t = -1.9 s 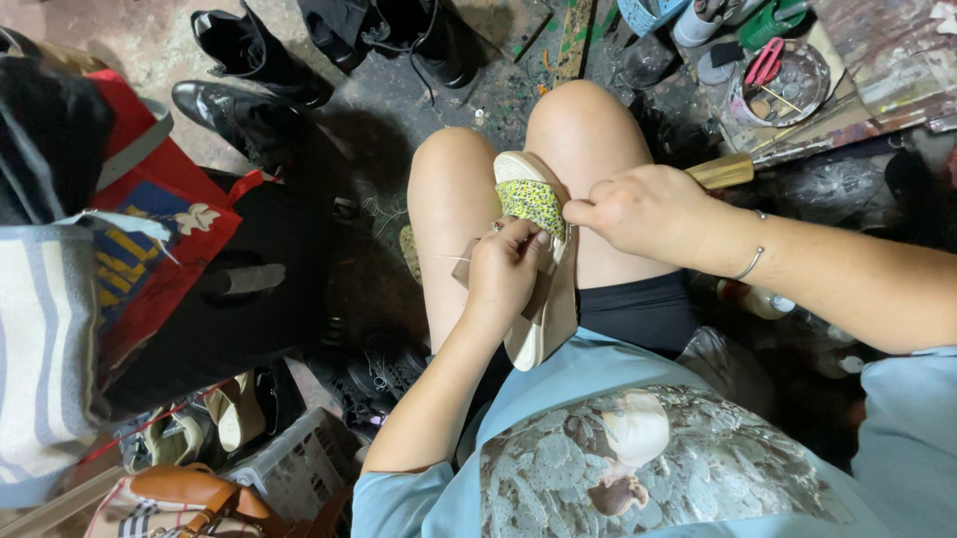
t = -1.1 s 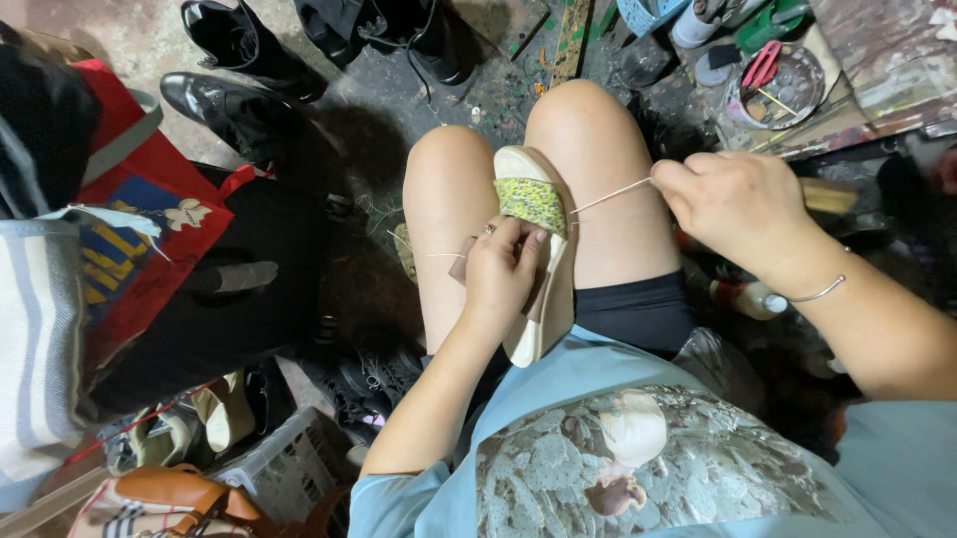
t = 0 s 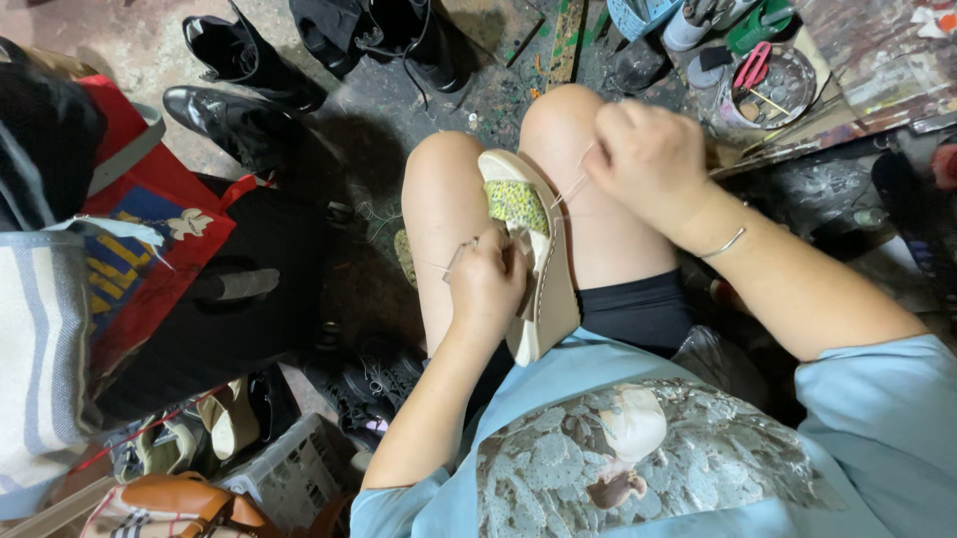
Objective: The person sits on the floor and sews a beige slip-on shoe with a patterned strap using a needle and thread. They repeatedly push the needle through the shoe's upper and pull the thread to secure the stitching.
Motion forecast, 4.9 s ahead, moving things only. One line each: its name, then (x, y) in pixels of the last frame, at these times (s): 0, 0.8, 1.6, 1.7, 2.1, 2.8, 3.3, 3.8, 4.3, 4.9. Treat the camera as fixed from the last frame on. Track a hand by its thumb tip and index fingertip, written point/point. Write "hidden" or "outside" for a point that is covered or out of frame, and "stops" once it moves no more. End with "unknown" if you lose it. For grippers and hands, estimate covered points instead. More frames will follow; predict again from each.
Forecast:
beige wedge sandal with patterned strap: (541, 257) (537, 254) (537, 259) (537, 263) (516, 263) (525, 263) (531, 268) (528, 267) (533, 260) (538, 259)
wooden-handled stitching awl: (709, 155) hidden hidden hidden (656, 154) (618, 201) (630, 167) (630, 164) hidden hidden
white sewing thread: (571, 191) (628, 167) (559, 220) (561, 224) (419, 262) (458, 247) (472, 260) (458, 264) (507, 253) (503, 241)
left hand: (517, 244)/(507, 245) (505, 245)/(499, 243) (506, 248)/(498, 249) (508, 250)/(499, 253) (374, 280)/(371, 291) (358, 249)/(373, 253) (382, 251)/(385, 263) (356, 257)/(364, 271) (496, 272)/(485, 260) (500, 279)/(501, 266)
right hand: (594, 149)/(604, 148) (647, 169)/(654, 166) (576, 201)/(582, 193) (553, 188)/(555, 178) (543, 192)/(543, 187) (542, 134)/(552, 163) (507, 200)/(522, 195) (506, 200)/(521, 195) (518, 180)/(518, 183) (514, 113)/(519, 116)

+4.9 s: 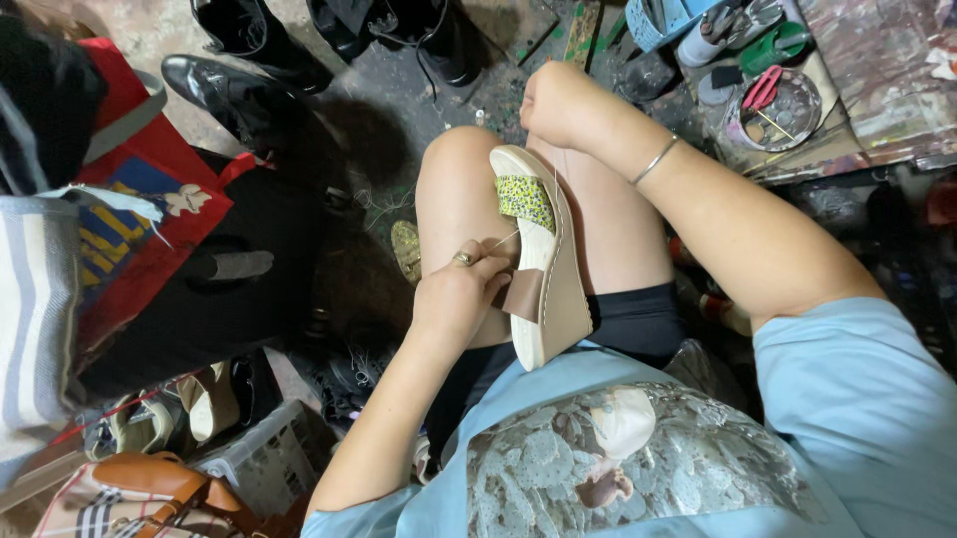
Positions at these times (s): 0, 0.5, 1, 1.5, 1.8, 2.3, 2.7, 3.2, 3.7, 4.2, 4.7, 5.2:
wooden-handled stitching awl: hidden (647, 186) (701, 214) (641, 216) (629, 221) (635, 213) (632, 212) (618, 214) (599, 212) (629, 216) (661, 221) (696, 227)
white sewing thread: (505, 239) (491, 243) (581, 211) (582, 230) (482, 242) (481, 241) (482, 239) (489, 240) (494, 241) (500, 237) (433, 247) (443, 235)
left hand: (501, 277)/(503, 264) (444, 264)/(447, 259) (488, 272)/(483, 263) (539, 297)/(524, 251) (543, 295)/(530, 250) (541, 295)/(526, 249) (541, 293)/(527, 249) (537, 292)/(534, 252) (538, 293)/(535, 252) (524, 266)/(524, 250) (524, 278)/(523, 275) (538, 238)/(544, 246)
right hand: (526, 111)/(531, 114) (573, 132)/(579, 144) (741, 121)/(747, 119) (620, 223)/(616, 190) (637, 238)/(589, 228) (643, 226)/(592, 223) (648, 221)/(592, 220) (634, 222)/(577, 215) (614, 223)/(556, 216) (575, 223)/(576, 215) (597, 238)/(606, 234) (595, 236)/(596, 233)

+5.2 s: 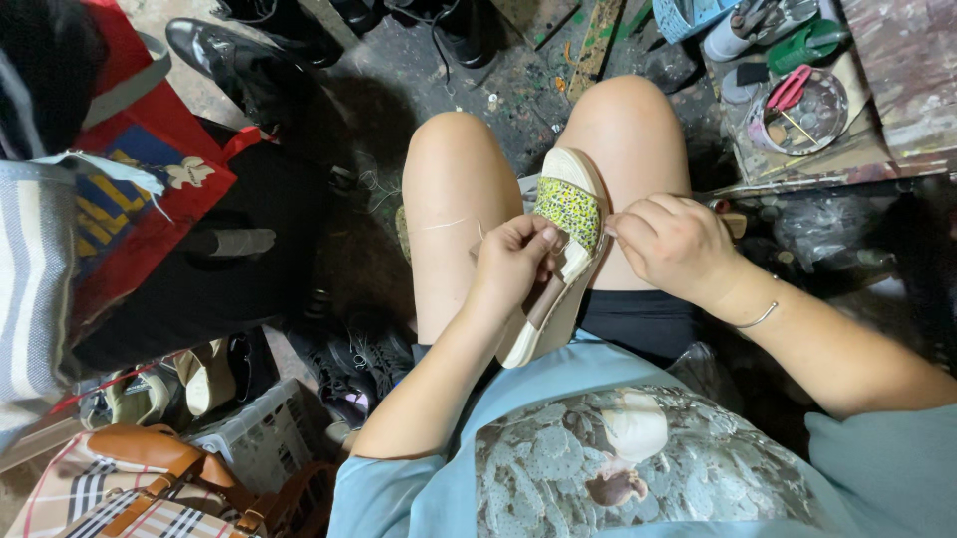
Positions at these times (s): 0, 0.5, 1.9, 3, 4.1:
wooden-handled stitching awl: (724, 226) (731, 214) (763, 211) hidden (647, 206)
white sewing thread: (458, 224) (462, 230) (460, 223) (526, 221) (495, 225)
left hand: (556, 230)/(561, 238) (572, 236)/(571, 235) (564, 237)/(560, 232) (510, 238)/(504, 240) (568, 274)/(559, 238)
right hand: (617, 231)/(618, 228) (624, 235)/(622, 231) (627, 225)/(630, 224) (582, 263)/(566, 176) (661, 214)/(597, 206)

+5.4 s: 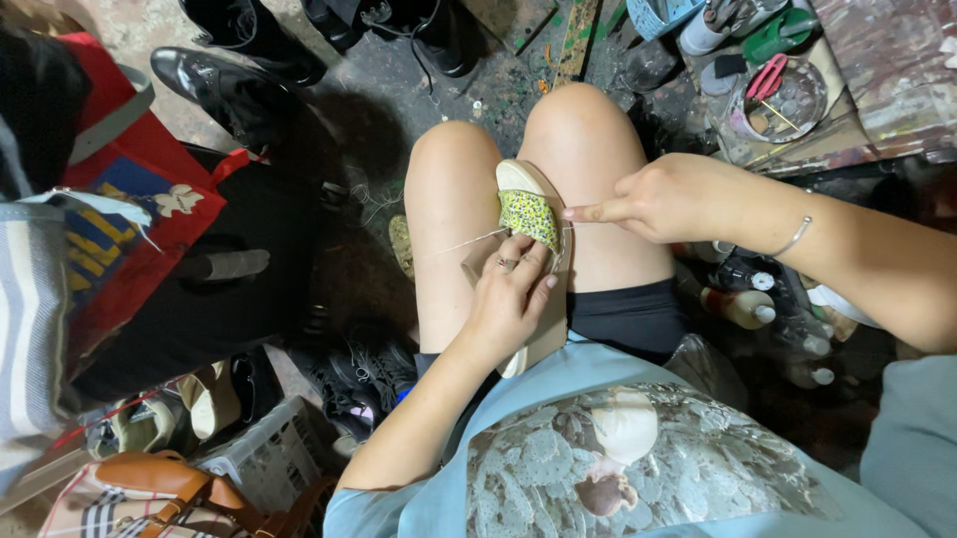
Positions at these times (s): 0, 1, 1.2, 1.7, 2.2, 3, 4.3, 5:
white sewing thread: (478, 239) (482, 242) (483, 242) (482, 244) (487, 245) (449, 262) (432, 270) (440, 274)
left hand: (550, 281)/(545, 245) (549, 278)/(548, 251) (549, 279)/(550, 251) (549, 280)/(552, 253) (542, 276)/(546, 252) (372, 290)/(362, 285) (528, 240)/(529, 246) (562, 247)/(558, 237)
right hand: (620, 220)/(565, 222) (619, 226)/(562, 227) (621, 221)/(558, 228) (606, 224)/(589, 221) (589, 225)/(580, 223) (578, 234)/(587, 224) (596, 229)/(595, 226) (603, 237)/(609, 234)

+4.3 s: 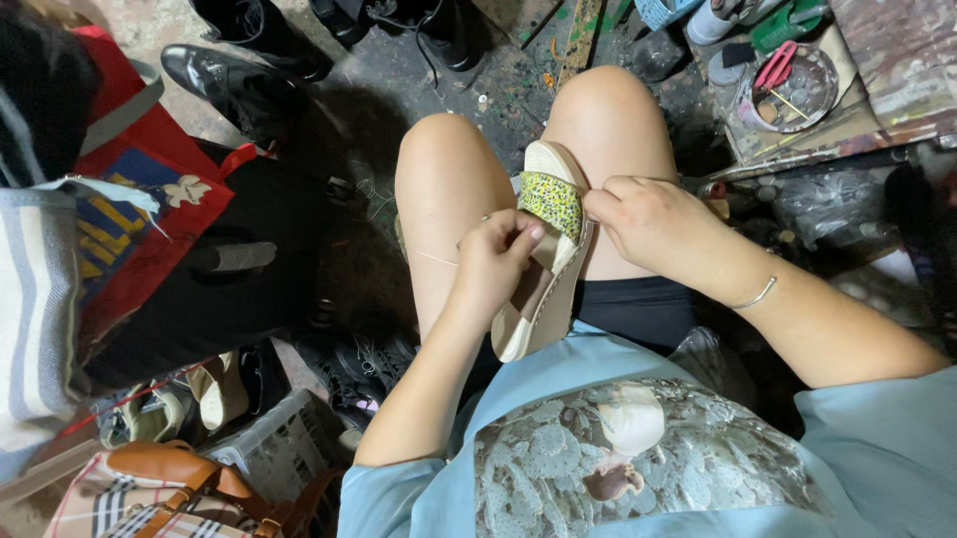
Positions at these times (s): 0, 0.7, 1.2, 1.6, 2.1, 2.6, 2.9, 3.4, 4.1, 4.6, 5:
wooden-handled stitching awl: hidden (718, 201) (739, 209) (722, 201) (760, 191) (798, 210) (756, 216) (717, 215) (734, 195) (748, 180) (777, 189)
white sewing thread: (440, 259) (448, 264) (456, 265) (453, 260) (451, 260) (610, 221) (594, 221) (575, 214) (585, 216) (600, 221) (595, 202)
left hand: (537, 230)/(537, 236) (570, 238)/(567, 228) (568, 233)/(565, 230) (563, 234)/(556, 238) (554, 230)/(549, 228) (541, 234)/(531, 239) (523, 247)/(513, 247) (519, 253)/(510, 257) (525, 246)/(517, 252) stops
right hand: (606, 219)/(605, 216) (613, 227)/(619, 224) (626, 219)/(619, 215) (610, 221)/(608, 217) (641, 217)/(633, 216) (646, 246)/(649, 194) (625, 280)/(612, 211) (592, 223)/(598, 219) (613, 225)/(617, 232) (626, 254)/(650, 240) (624, 236)/(629, 201)

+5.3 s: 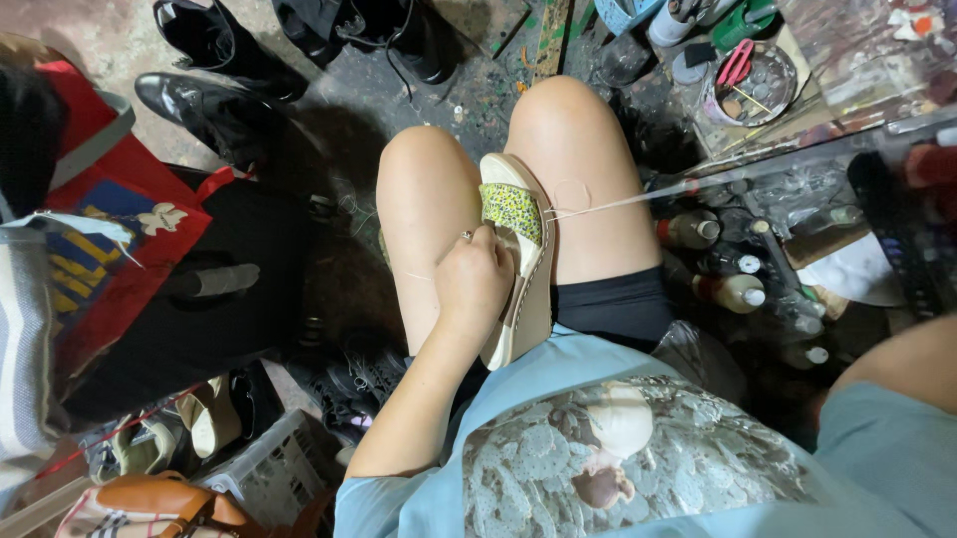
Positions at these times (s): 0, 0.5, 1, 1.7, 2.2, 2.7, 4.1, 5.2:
wooden-handled stitching awl: (715, 176) (681, 172) (651, 168) (644, 181) (640, 181) (662, 187) (628, 196) (626, 188)
white sewing thread: (613, 203) (573, 202) (464, 252) (448, 260) (446, 267) (448, 260) (456, 236) (454, 234)
left hand: (499, 244)/(492, 252) (492, 256)/(486, 252) (425, 281)/(419, 292) (334, 282)/(348, 291) (342, 278)/(354, 291) (340, 281)/(353, 291) (534, 295)/(526, 257) (535, 297)/(524, 256)
right hand: (702, 184)/(715, 151) (603, 227)/(609, 216) (534, 187)/(544, 179) (540, 194)/(541, 195) (540, 197)/(538, 197) (559, 199)/(549, 188) (643, 208)/(579, 210) (645, 191)/(575, 198)

